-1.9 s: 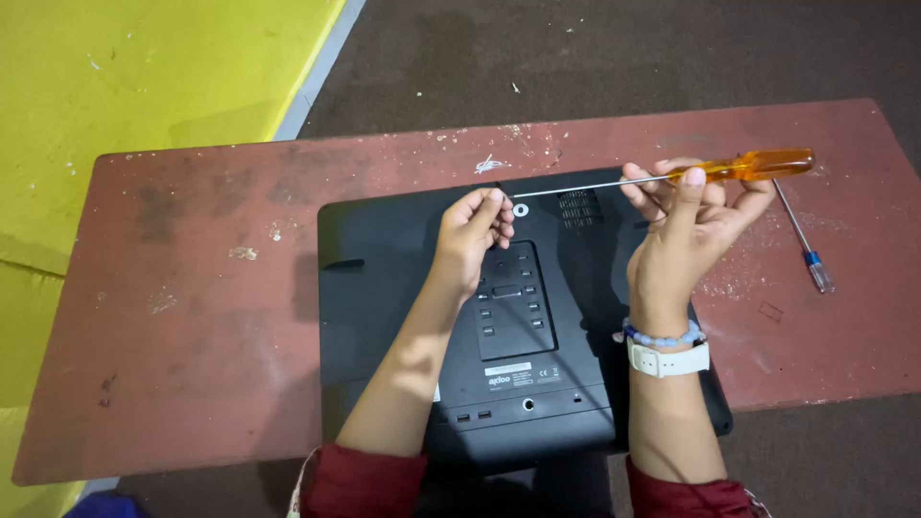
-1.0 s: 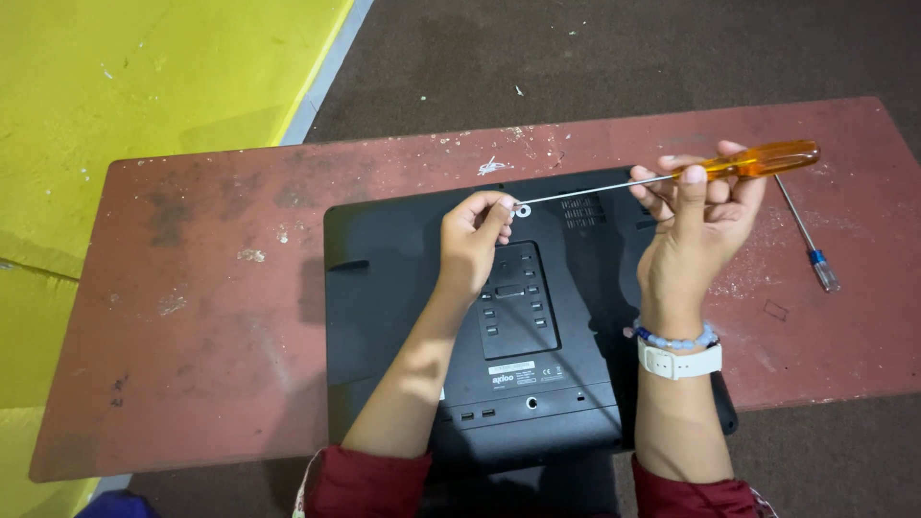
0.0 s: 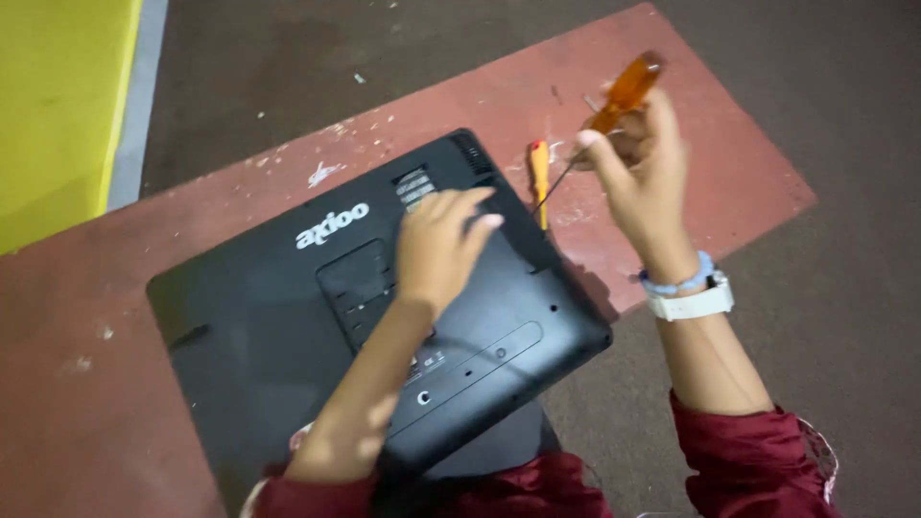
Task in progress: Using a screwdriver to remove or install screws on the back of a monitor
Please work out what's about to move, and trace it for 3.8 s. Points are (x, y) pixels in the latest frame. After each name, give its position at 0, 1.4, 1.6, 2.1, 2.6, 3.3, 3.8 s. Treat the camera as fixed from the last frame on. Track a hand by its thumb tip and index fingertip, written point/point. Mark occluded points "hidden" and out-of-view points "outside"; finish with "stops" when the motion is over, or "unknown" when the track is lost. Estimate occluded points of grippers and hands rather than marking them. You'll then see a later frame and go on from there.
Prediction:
long screwdriver with translucent orange handle: (600, 124) (574, 131) (582, 140) (571, 140) (592, 132) (589, 169) (548, 281)
left hand: (497, 217)/(492, 194) (548, 200)/(545, 195) (539, 207)/(537, 208) (542, 207)/(536, 186) (511, 172)/(506, 152) (512, 179)/(514, 164) (309, 425)/(271, 384)
right hand: (581, 132)/(605, 96) (560, 142)/(580, 93) (562, 153)/(567, 117) (535, 168)/(549, 154) (547, 169)/(547, 148) (546, 191)/(550, 201) (561, 319)/(547, 296)

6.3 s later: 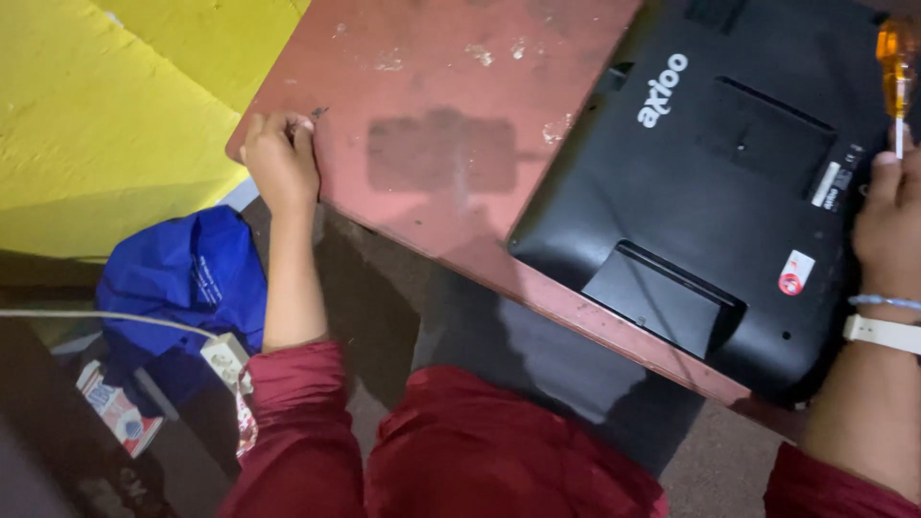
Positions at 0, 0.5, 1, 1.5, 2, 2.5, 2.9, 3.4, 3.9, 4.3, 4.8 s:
long screwdriver with translucent orange handle: (898, 104) (896, 114) outside outside outside outside outside (915, 389) (798, 306) (773, 312) (780, 312)
black Axioo monitor: (748, 180) (744, 182) (764, 164) stops
small screw: hidden hidden hidden (713, 350) (709, 364) (779, 471) (811, 451) hidden hidden hidden hidden
left hand: (302, 128)/(309, 127) (308, 113)/(305, 120) (613, 279)/(600, 301) (713, 340)/(703, 363) (705, 349)/(696, 366) (782, 456)/(772, 468) (813, 443)/(803, 446) (721, 348)/(714, 342) (673, 322)/(670, 316) (665, 323)/(662, 315) (667, 321)/(661, 315)
right hand: (888, 158)/(899, 135) (887, 161)/(902, 133) outside outside/(868, 484) (836, 496)/(796, 453) outside outside/(907, 500) (758, 347)/(754, 354) (711, 310)/(709, 317) (695, 309)/(699, 316) (701, 309)/(702, 320)

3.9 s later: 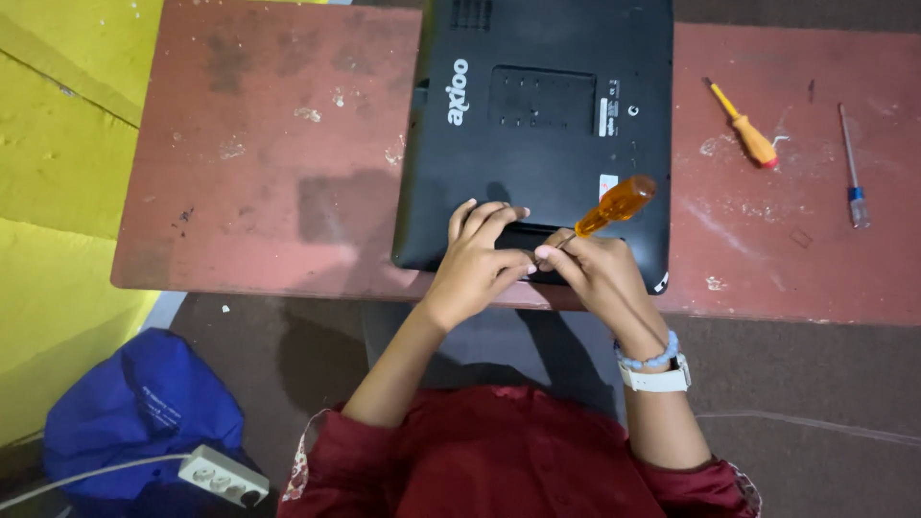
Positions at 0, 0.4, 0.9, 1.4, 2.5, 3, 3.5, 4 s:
long screwdriver with translucent orange handle: (590, 223) (581, 233) (583, 232) (581, 233) (568, 249) (548, 249) (600, 256) (592, 289)
left hand: (532, 269)/(529, 265) (529, 271)/(526, 267) (530, 270)/(525, 267) (530, 270)/(525, 267) (534, 269)/(535, 242) (499, 285)/(491, 238) (622, 345)/(572, 244) (543, 255)/(604, 226)
right hand: (538, 251)/(541, 256) (531, 254)/(538, 258) (532, 253)/(538, 260) (532, 254)/(538, 263) (535, 258)/(554, 255) (513, 261)/(533, 257) (444, 290)/(459, 268) (552, 285)/(564, 300)

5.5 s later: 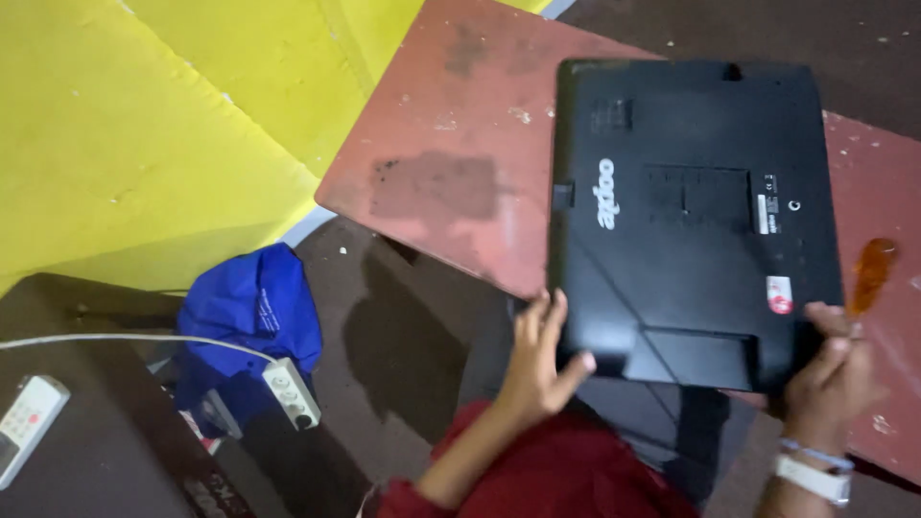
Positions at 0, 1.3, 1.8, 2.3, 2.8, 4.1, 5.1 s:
long screwdriver with translucent orange handle: (858, 309) outside (818, 477) (756, 513) (753, 506) (784, 447) (699, 335)
black Axioo monitor: (691, 219) (724, 202) stops
small screw: hidden hidden hidden (639, 338) (644, 335) (652, 304) hidden
left hand: (588, 361)/(559, 296) (399, 186)/(403, 196) (616, 306)/(620, 308) (635, 325)/(641, 336) (640, 326)/(642, 338) (645, 305)/(656, 301) (637, 358)/(628, 351)
right hand: (848, 343)/(819, 310) (919, 297)/(868, 304) (748, 392)/(732, 407) (693, 426)/(691, 406) (694, 418)/(688, 400) (726, 370)/(706, 358) (647, 351)/(649, 352)

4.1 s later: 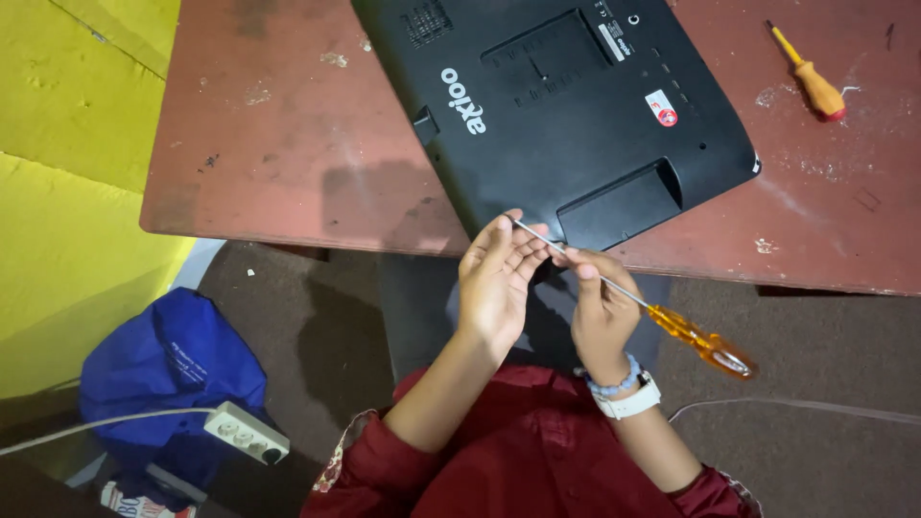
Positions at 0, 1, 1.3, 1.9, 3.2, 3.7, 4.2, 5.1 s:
long screwdriver with translucent orange handle: (655, 312) (547, 234) (541, 235) (538, 256) (545, 265) (591, 197) (586, 163) (525, 224)
black Axioo monitor: (554, 89) (554, 89) (554, 89) (554, 89) (554, 89) (558, 94) (550, 101) (562, 107)
left hand: (504, 222)/(518, 214) (508, 278)/(500, 274) (507, 279)/(501, 277) (509, 286)/(506, 281) (453, 265)/(463, 255) (461, 78)/(415, 29) (496, 80)/(489, 24) (493, 21)/outside
right hand: (585, 259)/(568, 254) (505, 269)/(511, 268) (501, 270)/(509, 272) (498, 284)/(505, 265) (493, 282)/(489, 278) (561, 213)/(536, 238) (576, 182)/(561, 224) (522, 233)/(533, 242)

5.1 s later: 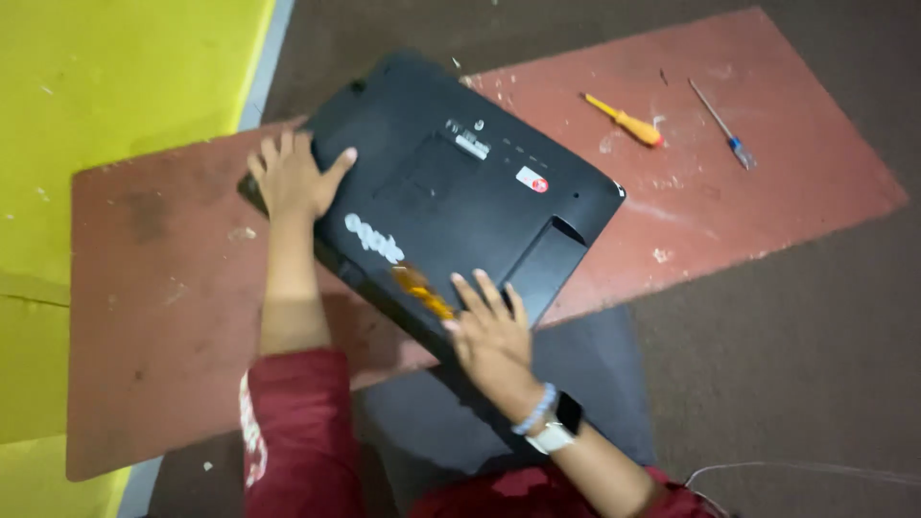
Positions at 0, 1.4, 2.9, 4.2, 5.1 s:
long screwdriver with translucent orange handle: (445, 312) (624, 185) (697, 326) (538, 236) (511, 231)
left hand: (353, 156)/(310, 140) (94, 403)/(95, 395) (514, 309)/(527, 327) (520, 282)/(514, 280) (518, 280)/(506, 274)
right hand: (444, 321)/(458, 325) (627, 203)/(622, 218) (654, 321)/(620, 320) (516, 262)/(530, 268) (495, 261)/(491, 256)

